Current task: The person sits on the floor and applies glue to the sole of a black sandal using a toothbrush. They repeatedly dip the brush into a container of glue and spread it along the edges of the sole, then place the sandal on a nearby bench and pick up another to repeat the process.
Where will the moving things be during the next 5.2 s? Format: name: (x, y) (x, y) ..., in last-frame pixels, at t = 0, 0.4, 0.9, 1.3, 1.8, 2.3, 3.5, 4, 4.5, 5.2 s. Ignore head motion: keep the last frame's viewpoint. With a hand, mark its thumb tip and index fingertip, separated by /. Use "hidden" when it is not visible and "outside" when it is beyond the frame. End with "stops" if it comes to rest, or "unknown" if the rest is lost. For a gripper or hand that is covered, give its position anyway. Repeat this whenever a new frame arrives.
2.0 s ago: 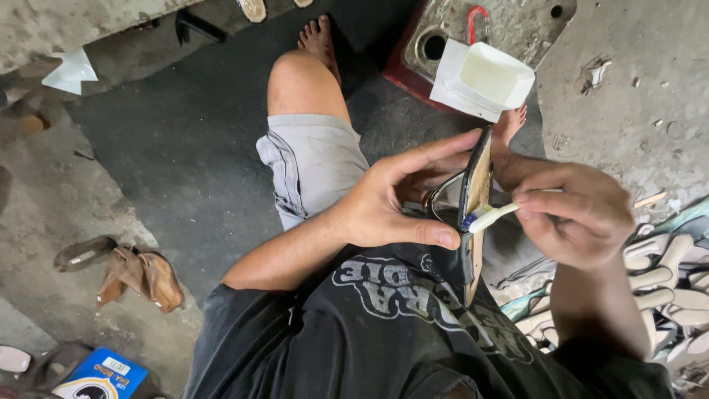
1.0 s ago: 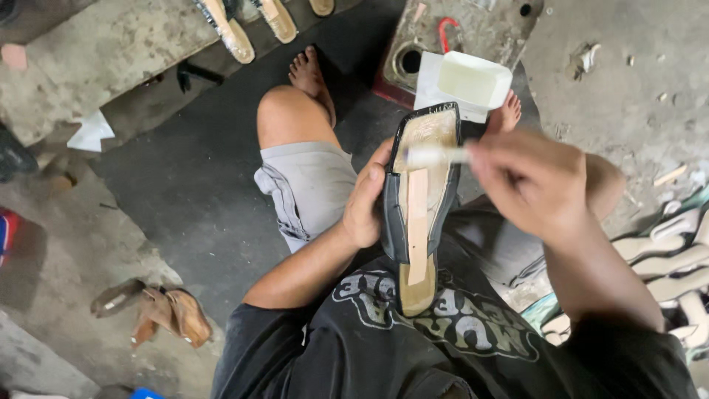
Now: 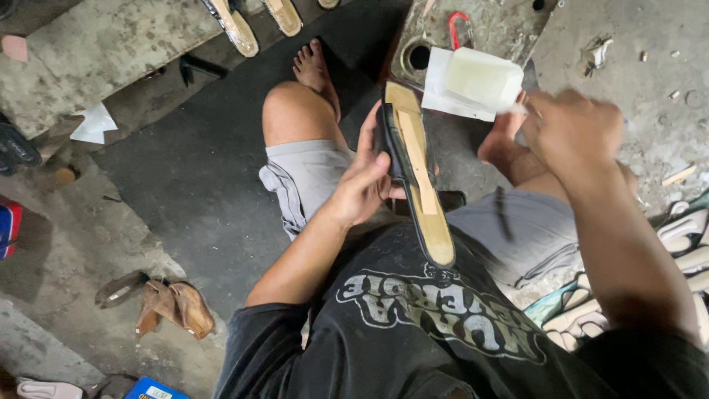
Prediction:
white and blue toothbrush: (518, 109) (480, 187) (482, 204) (494, 166) (485, 193) (492, 201) (533, 239) (503, 89) (518, 123) (471, 206)
black sandal with tan sole: (417, 172) (443, 186) (442, 190) (453, 204) (443, 192) (424, 164) (449, 143) (418, 126) (401, 152) (429, 166)
left hand: (382, 159)/(384, 109) (425, 193)/(415, 113) (426, 200)/(417, 116) (441, 221)/(441, 134) (428, 193)/(410, 114) (418, 169)/(379, 99) (425, 150)/(375, 82) (424, 163)/(395, 108) (410, 168)/(380, 143) (424, 174)/(419, 174)
right hand: (528, 115)/(533, 110) (487, 189)/(489, 176) (490, 200)/(495, 191) (509, 165)/(514, 155) (493, 189)/(500, 179) (505, 204)/(510, 198) (494, 205)/(518, 195) (510, 97)/(512, 86) (536, 128)/(536, 121) (480, 208)/(484, 199)

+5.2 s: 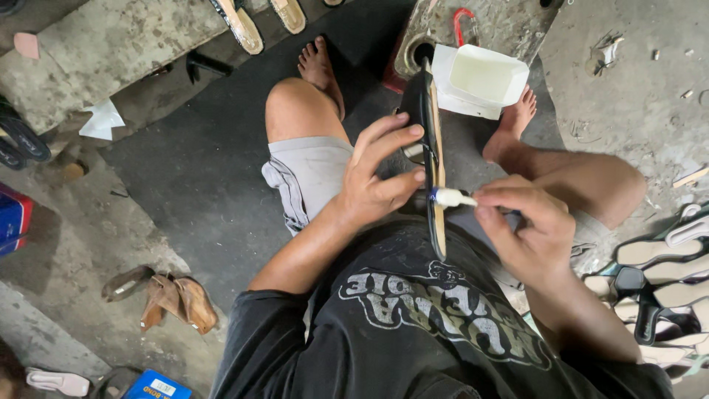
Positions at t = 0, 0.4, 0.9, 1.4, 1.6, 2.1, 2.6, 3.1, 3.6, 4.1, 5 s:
white and blue toothbrush: (472, 202) (479, 218) (481, 205) (520, 126) (519, 122) (521, 120) (516, 121) (493, 150) (469, 170) (465, 194) (479, 217)
black sandal with tan sole: (430, 161) (428, 153) (440, 162) (448, 162) (443, 175) (443, 177) (439, 177) (440, 166) (432, 133) (426, 130) (412, 120)
left hand: (424, 170)/(419, 169) (424, 163)/(415, 148) (439, 180)/(427, 145) (434, 190)/(444, 132) (431, 196)/(449, 137) (432, 194)/(454, 130) (426, 189)/(446, 121) (422, 175)/(440, 109) (412, 148)/(408, 86) (401, 137)/(401, 82) (372, 121)/(374, 71)
right hand: (481, 204)/(485, 194) (480, 220)/(482, 212) (481, 210)/(484, 201) (524, 136)/(533, 121) (524, 129)/(529, 117) (530, 125)/(543, 119) (524, 127)/(533, 121) (502, 142)/(510, 139) (471, 167)/(478, 163) (474, 186)/(475, 181) (487, 217)/(493, 203)

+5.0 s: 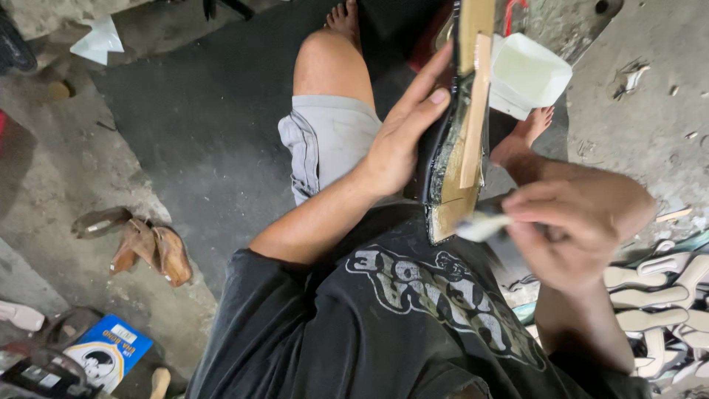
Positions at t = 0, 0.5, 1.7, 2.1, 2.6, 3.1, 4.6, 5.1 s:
white and blue toothbrush: (504, 222) (503, 110) (417, 10) (404, 21) (417, 98) (426, 98) (607, 87) (627, 38)
black sandal with tan sole: (460, 116) (426, 127) outside stops
black strappy sandal with tan sole: hidden hidden hidden hidden hidden outside (421, 164) (415, 124)
left hand: (440, 98)/(449, 54) (406, 173)/(350, 77) outside outside (73, 37)/(43, 27) outside (385, 105)/(417, 97) (425, 169)/(389, 78)
right hand: (513, 223)/(522, 211) (519, 108)/(491, 79) (385, 24)/(391, 38) (375, 46)/(388, 43) (395, 95)/(395, 97) (406, 108)/(410, 108) (607, 104)/(619, 94) (645, 54)/(638, 45)

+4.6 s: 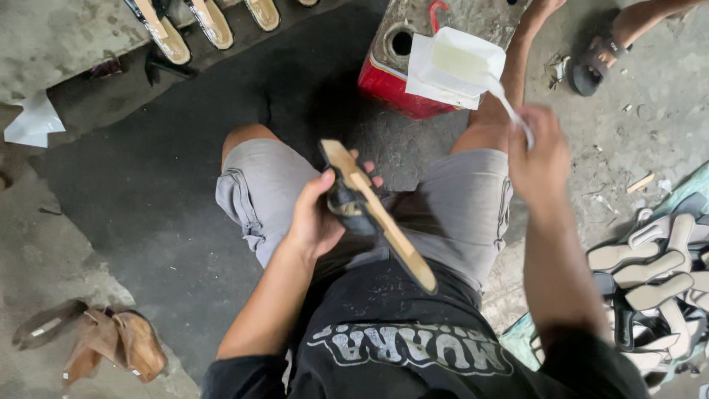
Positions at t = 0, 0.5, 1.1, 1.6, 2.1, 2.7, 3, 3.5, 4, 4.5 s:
white and blue toothbrush: (510, 111) (512, 68) (429, 198) (434, 191) (433, 207) (443, 202) (434, 201) (429, 191) (428, 193) (438, 192)
black strappy sandal with tan sole: (374, 213) (357, 184) (378, 155) (378, 161) (389, 176) (395, 206) (389, 203) (390, 208) (395, 228) (382, 215)
left hand: (327, 173)/(356, 154) (377, 218)/(323, 152) (393, 205)/(380, 197) (394, 209)/(387, 203) (401, 225)/(381, 194) (408, 257)/(379, 186) (406, 253)/(372, 174) (396, 257)/(361, 157) (391, 260)/(363, 159) (365, 217)/(358, 151)
right hand: (514, 124)/(520, 114) (529, 78)/(522, 71) (443, 209)/(437, 194) (441, 195)/(440, 184) (437, 209)/(436, 197) (445, 199)/(445, 190) (434, 200)/(436, 190) (430, 193)/(433, 184) (429, 191)/(430, 181) (437, 191)/(438, 181)

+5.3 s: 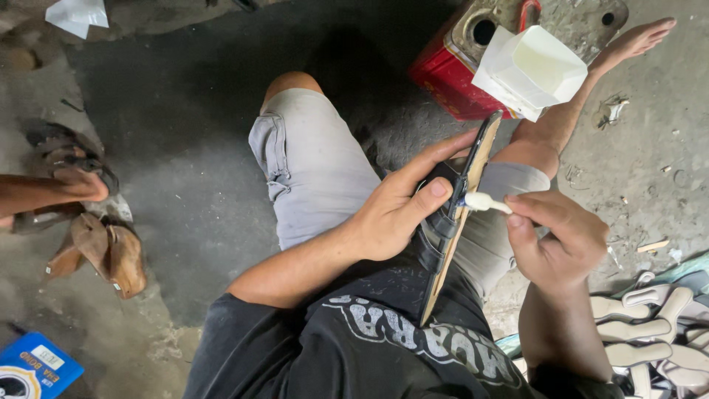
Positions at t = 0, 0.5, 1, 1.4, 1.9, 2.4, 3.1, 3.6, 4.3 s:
white and blue toothbrush: (503, 207) (507, 186) (587, 96) (572, 137) (488, 209) (488, 215) (493, 221) (505, 195) hidden
black strappy sandal with tan sole: (456, 216) (444, 219) (428, 201) (420, 193) (456, 206) (456, 209) (458, 216) (463, 223) (437, 233)
left hand: (446, 186)/(466, 138) (416, 169)/(446, 133) (403, 158)/(436, 135) (404, 174)/(408, 120) (439, 222)/(445, 156) (442, 211)/(443, 145) (445, 209)/(450, 150) (440, 213)/(455, 155) (410, 239)/(443, 165)
right hand: (514, 207)/(518, 201) (513, 197)/(516, 187) (590, 103)/(588, 99) (587, 146)/(595, 143) (492, 211)/(498, 203) (491, 215)/(498, 210) (505, 222)/(510, 214) (508, 206)/(511, 195) (609, 101)/(601, 93)

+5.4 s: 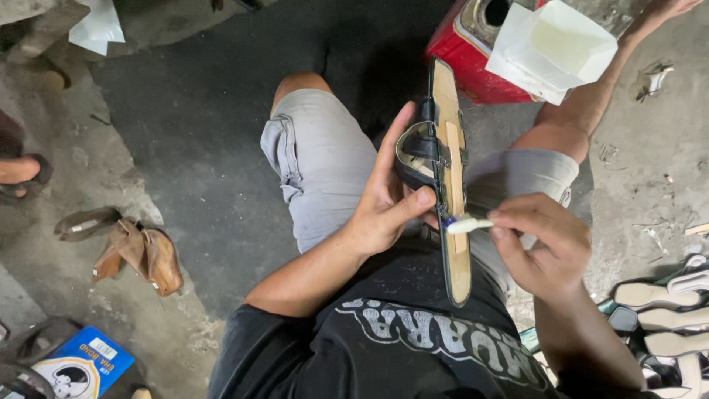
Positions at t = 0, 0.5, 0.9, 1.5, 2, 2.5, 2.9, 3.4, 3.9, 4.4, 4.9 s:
white and blue toothbrush: (487, 224) (498, 219) (498, 225) (496, 275) (581, 205) (600, 34) (599, 111) (473, 189) (475, 217) (515, 174) (520, 168)
black strappy sandal with tan sole: (446, 181) (451, 182) (443, 167) (425, 153) (483, 152) (434, 134) (415, 155) (439, 164) (436, 160) (458, 174) (470, 186)
left hand: (433, 195)/(404, 110) (443, 204)/(413, 111) (431, 181)/(400, 99) (404, 150)/(377, 98) (464, 177)/(457, 113) (439, 169)/(413, 106) (422, 173)/(392, 143) (436, 179)/(418, 175) (433, 169)/(420, 159) (446, 206)/(449, 145) (452, 213)/(469, 152)
right hand: (494, 222)/(497, 213) (506, 221)/(506, 211) (507, 230)/(511, 220) (459, 251)/(486, 233) (537, 187)/(556, 187) (604, 47)/(607, 39) (612, 113)/(606, 108) (474, 199)/(474, 184) (472, 220)/(477, 208) (513, 184)/(523, 171) (516, 172)/(531, 162)

